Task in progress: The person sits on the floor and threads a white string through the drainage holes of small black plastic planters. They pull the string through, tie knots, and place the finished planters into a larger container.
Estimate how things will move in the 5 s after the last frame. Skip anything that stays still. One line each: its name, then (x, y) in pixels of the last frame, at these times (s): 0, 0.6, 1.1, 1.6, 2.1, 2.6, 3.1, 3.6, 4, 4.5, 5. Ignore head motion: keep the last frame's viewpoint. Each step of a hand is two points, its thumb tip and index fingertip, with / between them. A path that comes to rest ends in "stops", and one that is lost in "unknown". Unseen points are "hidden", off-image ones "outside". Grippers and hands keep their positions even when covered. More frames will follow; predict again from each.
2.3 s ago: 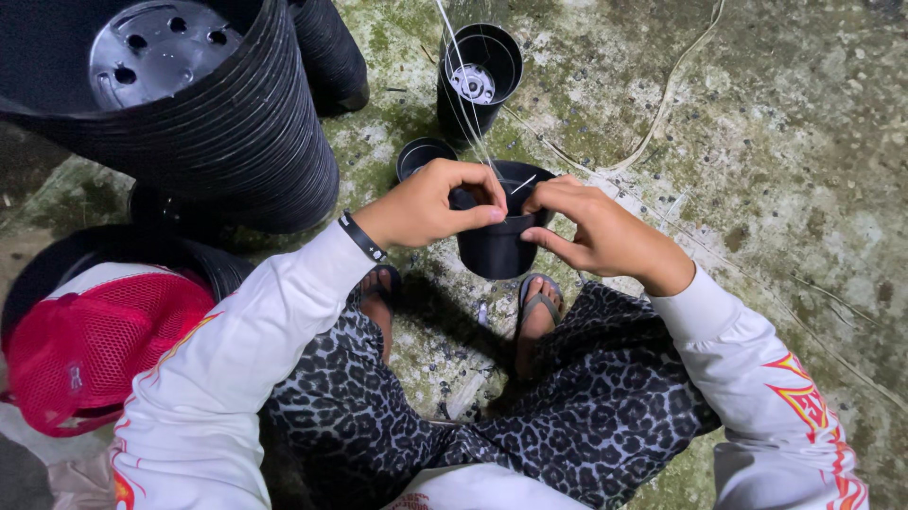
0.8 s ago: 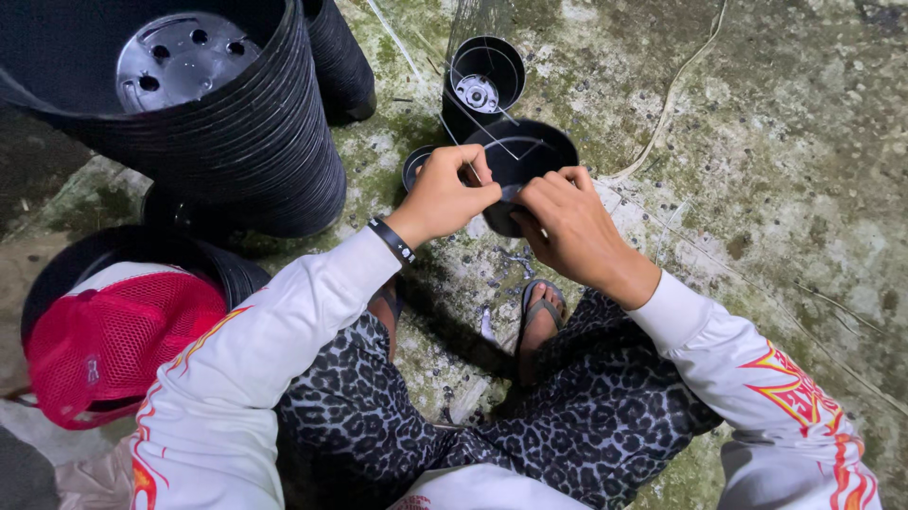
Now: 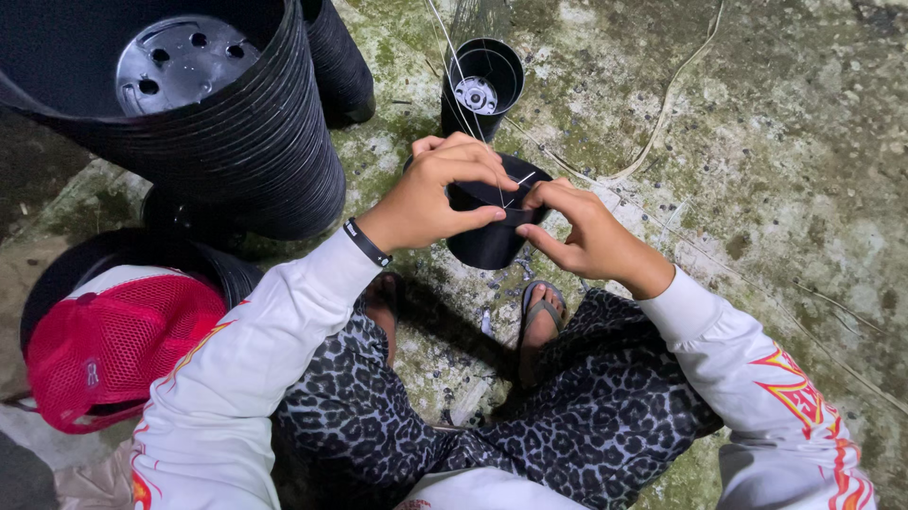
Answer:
small black plastic planter: (495, 220) (494, 225) (500, 206) (507, 201) (500, 207) (536, 226) (484, 183) (502, 213) (512, 183) (517, 215) (506, 210)
thin white string: (465, 106) (482, 101) (485, 112) (477, 113) (475, 108) (460, 93) (491, 111) (513, 122) (519, 121) (529, 116) (521, 124)
left hand: (496, 220)/(504, 195) (495, 221)/(526, 192) (498, 220)/(501, 204) (496, 212)/(500, 201) (489, 211)/(487, 182) (463, 196)/(489, 172) (487, 197)/(481, 189) (495, 209)/(500, 198) (514, 203)/(514, 193) (516, 184)/(509, 188) (530, 201)/(518, 192)
right hand: (522, 235)/(527, 214) (521, 238)/(517, 216) (517, 235)/(518, 221) (518, 232)/(514, 214) (527, 230)/(529, 212) (601, 205)/(607, 183) (558, 194)/(568, 157) (511, 228)/(519, 201) (530, 233)/(525, 196) (514, 236)/(519, 184) (507, 250)/(507, 212)

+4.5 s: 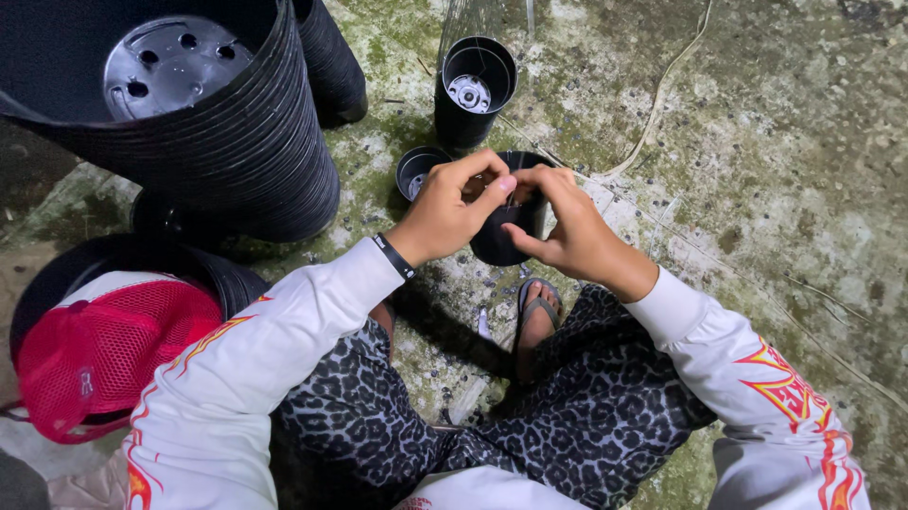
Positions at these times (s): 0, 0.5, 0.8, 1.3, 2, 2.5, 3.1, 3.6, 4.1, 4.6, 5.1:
small black plastic planter: (511, 213) (500, 208) (498, 212) (494, 229) (494, 237) (506, 222) (497, 225) (496, 232) (498, 245) (485, 173) (472, 148)
thin white string: (521, 113) (513, 121) (511, 121) (506, 109) (493, 110) (498, 107) (538, 162) (595, 169) (614, 184) (573, 176) (540, 182)
left hand: (509, 182)/(503, 186) (523, 198)/(511, 190) (522, 199)/(513, 186) (497, 175)/(492, 176) (493, 160)/(486, 164) (495, 160)/(491, 163) (496, 233)/(496, 213) (495, 260)/(501, 243) (491, 277)/(498, 264) (500, 227)/(488, 212) (491, 205)/(481, 211)
right hand: (508, 234)/(512, 182) (502, 248)/(501, 210) (498, 248)/(499, 216) (495, 244)/(497, 211) (496, 229)/(504, 206) (508, 228)/(498, 216) (533, 216)/(527, 211) (529, 255)/(526, 247) (524, 279)/(523, 268) (519, 207)/(531, 207) (522, 198)/(517, 198)

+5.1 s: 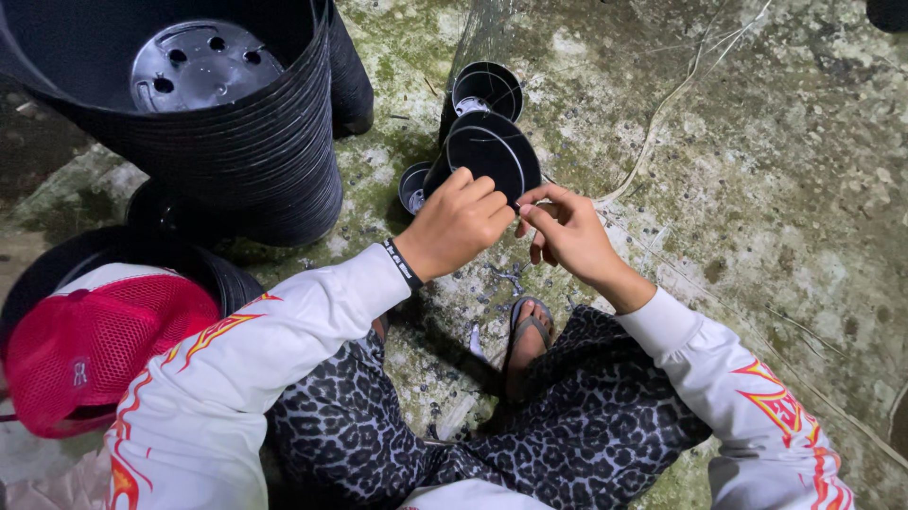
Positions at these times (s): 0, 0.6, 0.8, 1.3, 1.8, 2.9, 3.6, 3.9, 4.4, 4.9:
small black plastic planter: (485, 163) (488, 167) (483, 173) (515, 200) (500, 233) (479, 282) (476, 287) (471, 297) (518, 172) (499, 87)
thin white string: (546, 198) (523, 183) (519, 183) (524, 197) (499, 209) (447, 189) (451, 191) (441, 198) (502, 117) (500, 43)
left hand: (500, 218)/(491, 223) (515, 231)/(505, 236) (515, 231)/(507, 233) (518, 268)/(516, 245) (470, 231)/(490, 185) (443, 92)/(464, 111) (444, 75)/(458, 104) (433, 70)/(448, 101) (458, 68)/(453, 46) (528, 319)/(534, 290)
right hand: (528, 213)/(522, 213) (527, 203)/(540, 195) (530, 206)/(535, 203) (545, 222)/(551, 241) (537, 234)/(547, 250) (487, 319)/(474, 299) (473, 324)/(479, 311) (474, 330)/(468, 313) (521, 214)/(504, 206) (494, 130)/(490, 113)

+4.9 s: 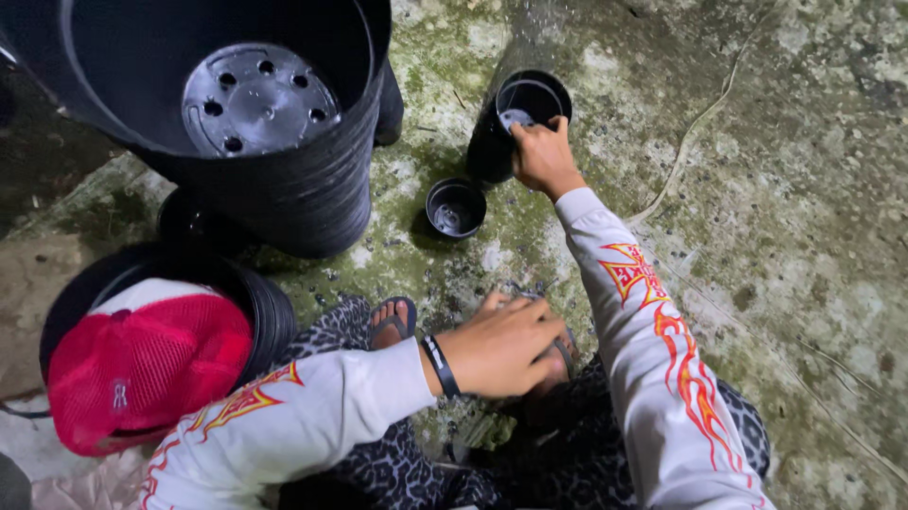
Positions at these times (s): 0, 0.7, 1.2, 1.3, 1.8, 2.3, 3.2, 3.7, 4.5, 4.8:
small black plastic planter: (528, 111) (519, 123) (516, 130) stops
thin white string: (532, 64) (519, 81) hidden hidden hidden hidden hidden hidden hidden hidden
thin white string: hidden hidden (663, 297) (663, 297) (681, 315) (683, 319) (640, 265) (594, 265) (508, 169) (474, 231)
left hand: (551, 368)/(558, 336) (550, 379)/(557, 343) (507, 403)/(513, 363) (502, 405)/(517, 360) (482, 414)/(503, 360) (482, 413)/(506, 359) (523, 387)/(528, 348) (578, 276)/(578, 239) (535, 207)/(540, 211) (447, 136)/(452, 145)
right hand: (518, 152)/(515, 133) (493, 152)/(507, 147) (563, 266)/(587, 242) (574, 301)/(600, 279) (623, 355)/(654, 351) (628, 357)/(644, 355) (636, 271)/(634, 279) (591, 268)/(587, 258) (552, 243)/(540, 261) (524, 288)/(522, 311)

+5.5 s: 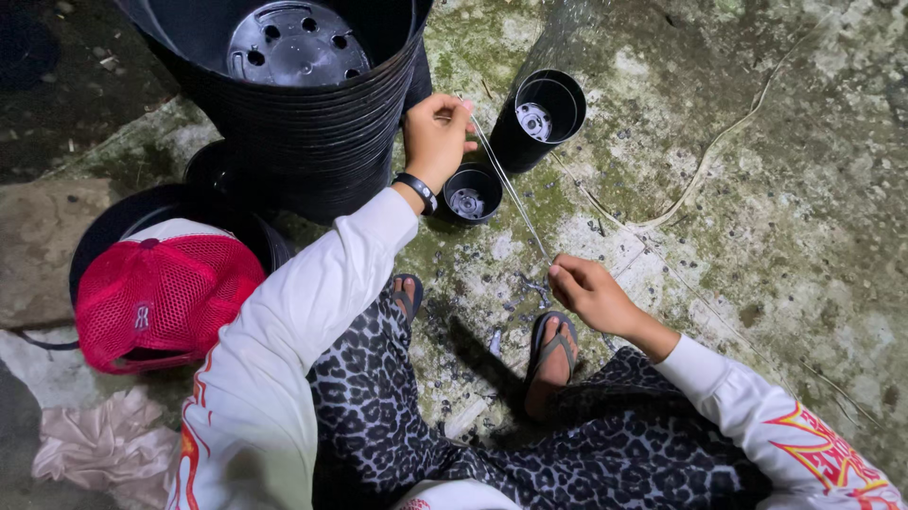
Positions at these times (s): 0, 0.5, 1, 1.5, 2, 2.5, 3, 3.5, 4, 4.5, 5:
thin white string: (509, 187) (529, 188) (543, 191) (555, 168) (608, 193) (569, 214) (559, 205) (554, 213) (551, 207) (563, 197) (557, 189)
left hand: (468, 105)/(469, 112) (463, 99)/(469, 107) (474, 89)/(480, 100) (476, 90)/(476, 96) (546, 172)/(550, 133) (563, 227)/(558, 222) (554, 213)/(556, 205) (554, 218)/(548, 207) (552, 212)/(546, 204) (557, 196)/(557, 186) (554, 189)/(551, 184)
right hand: (551, 269)/(559, 291) (591, 266)/(600, 288) (607, 281)/(616, 296) (646, 230)/(640, 239) (638, 205)/(639, 209) (577, 210)/(576, 215) (571, 204)/(574, 194) (562, 202)/(565, 202) (557, 201)/(564, 205) (557, 204)/(568, 206) (555, 198)/(560, 196)

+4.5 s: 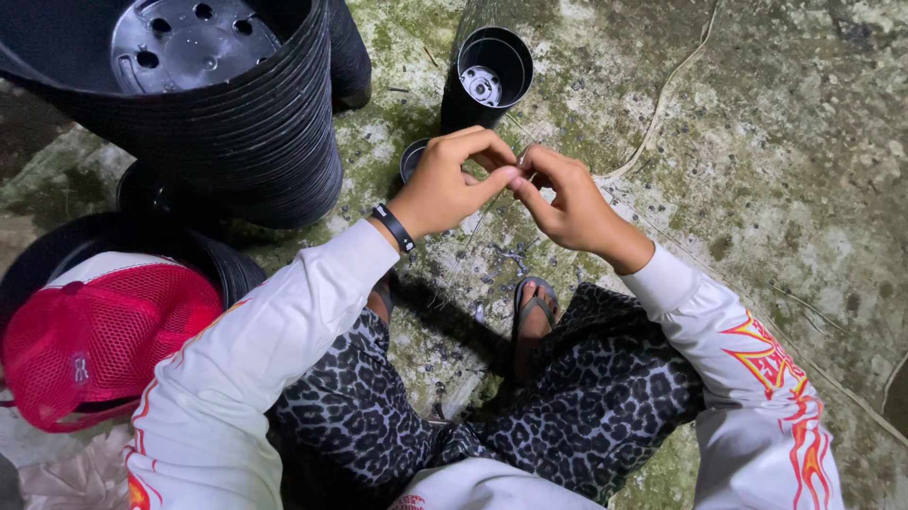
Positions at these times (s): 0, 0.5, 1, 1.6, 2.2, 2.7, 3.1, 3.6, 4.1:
thin white string: (516, 173) (509, 166) (506, 171) (511, 173) (516, 197) stops
left hand: (510, 174)/(508, 163) (505, 166)/(502, 161) (504, 171)/(497, 165) (513, 179)/(507, 157) (511, 206)/(515, 178) (512, 205)/(518, 194) (515, 215)/(515, 207) stops
right hand: (511, 181)/(523, 182) (508, 175)/(514, 172) (507, 179)/(517, 179) (511, 175)/(517, 177) (521, 197)/(526, 198) (528, 196)/(536, 198) (526, 202)/(536, 202) (532, 202)/(530, 195) (529, 202)/(531, 193)

